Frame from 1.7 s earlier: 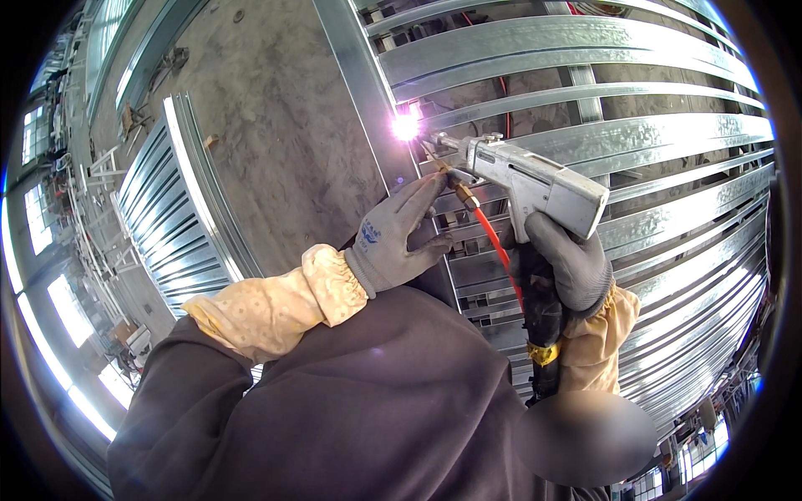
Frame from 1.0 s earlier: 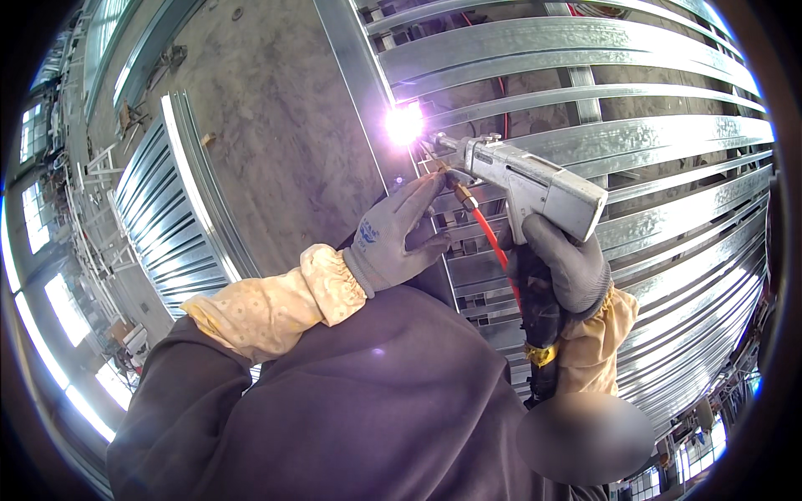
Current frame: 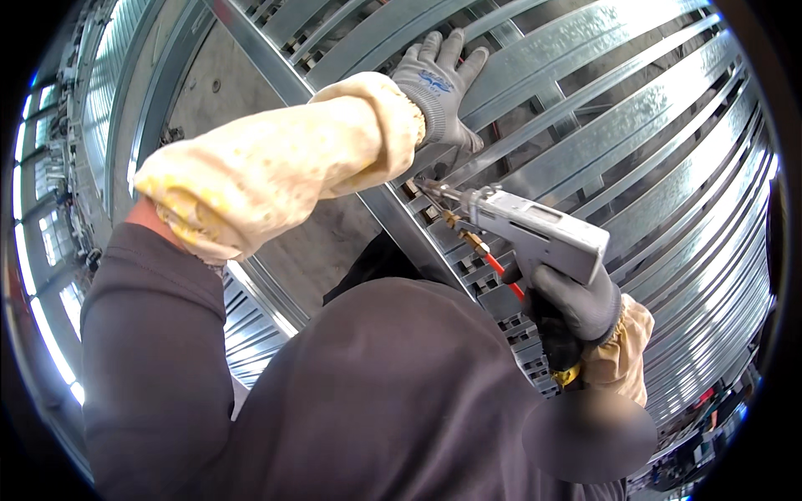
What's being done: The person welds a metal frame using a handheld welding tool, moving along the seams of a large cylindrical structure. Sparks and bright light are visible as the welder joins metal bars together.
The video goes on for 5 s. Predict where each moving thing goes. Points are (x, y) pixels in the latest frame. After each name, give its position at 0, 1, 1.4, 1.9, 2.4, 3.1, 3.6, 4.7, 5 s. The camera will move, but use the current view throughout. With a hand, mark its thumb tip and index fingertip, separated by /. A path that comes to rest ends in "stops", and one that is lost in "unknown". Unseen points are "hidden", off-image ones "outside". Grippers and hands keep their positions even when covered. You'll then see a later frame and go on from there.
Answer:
silver handheld laser welding gun: (533, 228) (484, 149) (481, 148) (479, 148) (483, 150) (484, 154) (486, 159) (491, 167) (493, 169)
left hand: (471, 131)/(476, 42) (451, 128)/(495, 50) (448, 123)/(497, 52) (448, 120)/(498, 52) (448, 109)/(501, 55) (455, 118)/(498, 50) unknown
right hand: (534, 271)/(523, 234) (490, 172)/(474, 168) (490, 171)/(474, 166) (487, 176)/(472, 170) (490, 180)/(475, 175) (491, 179)/(477, 182) (493, 185)/(477, 183) (501, 195)/(485, 198) (499, 197)/(487, 199)

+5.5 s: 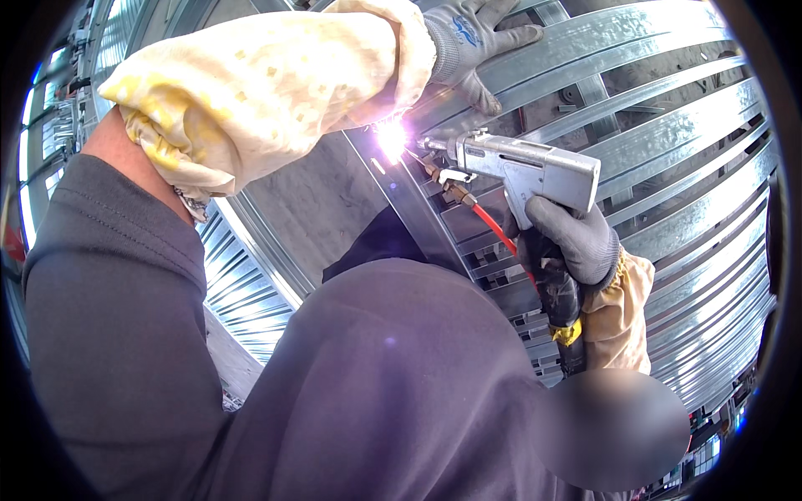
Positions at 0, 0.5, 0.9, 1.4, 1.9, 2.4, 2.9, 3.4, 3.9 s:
silver handheld laser welding gun: (526, 168) (528, 172) (530, 177) (532, 182) (533, 188) (535, 195) (537, 199) (550, 219) (535, 155)
left hand: (488, 100)/(546, 45) (492, 95)/(545, 39) (494, 84)/(536, 24) (500, 80)/(538, 18) (501, 81)/(537, 19) (503, 79)/(536, 16) (505, 79)/(535, 16) (502, 87)/(536, 25) (416, 102)/(418, 68)
right hand: (530, 204)/(511, 188) (531, 206)/(515, 182) (532, 212)/(515, 195) (535, 219)/(519, 194) (538, 222)/(520, 210) (540, 227)/(521, 213) (542, 234)/(524, 219) (550, 259)/(537, 215) (538, 196)/(522, 173)

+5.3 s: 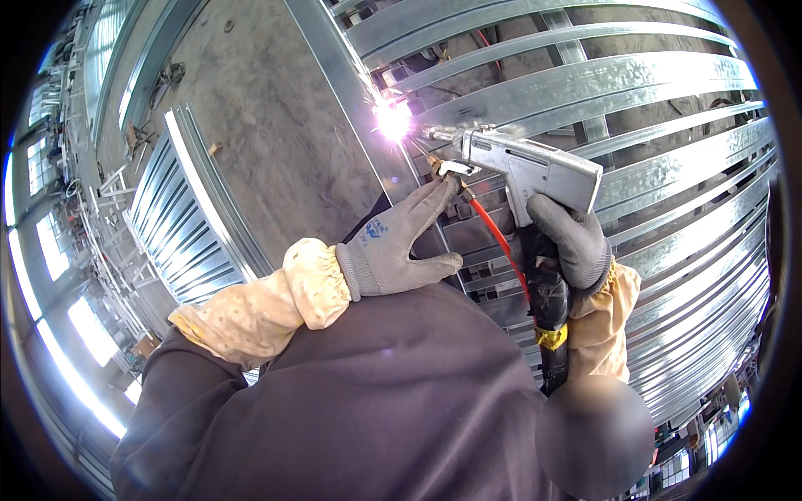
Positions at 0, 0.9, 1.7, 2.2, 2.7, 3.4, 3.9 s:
silver handheld laser welding gun: (528, 165) (535, 182) (537, 193) (539, 200) stops
left hand: (452, 267)/(447, 176) (455, 274)/(456, 193) (450, 281)/(457, 201) stops
right hand: (535, 197)/(515, 197) (539, 216)/(520, 211) (541, 227)/(523, 219) (542, 236)/(524, 219) (541, 237)/(526, 211) (537, 233)/(520, 216) (538, 236)/(521, 221)

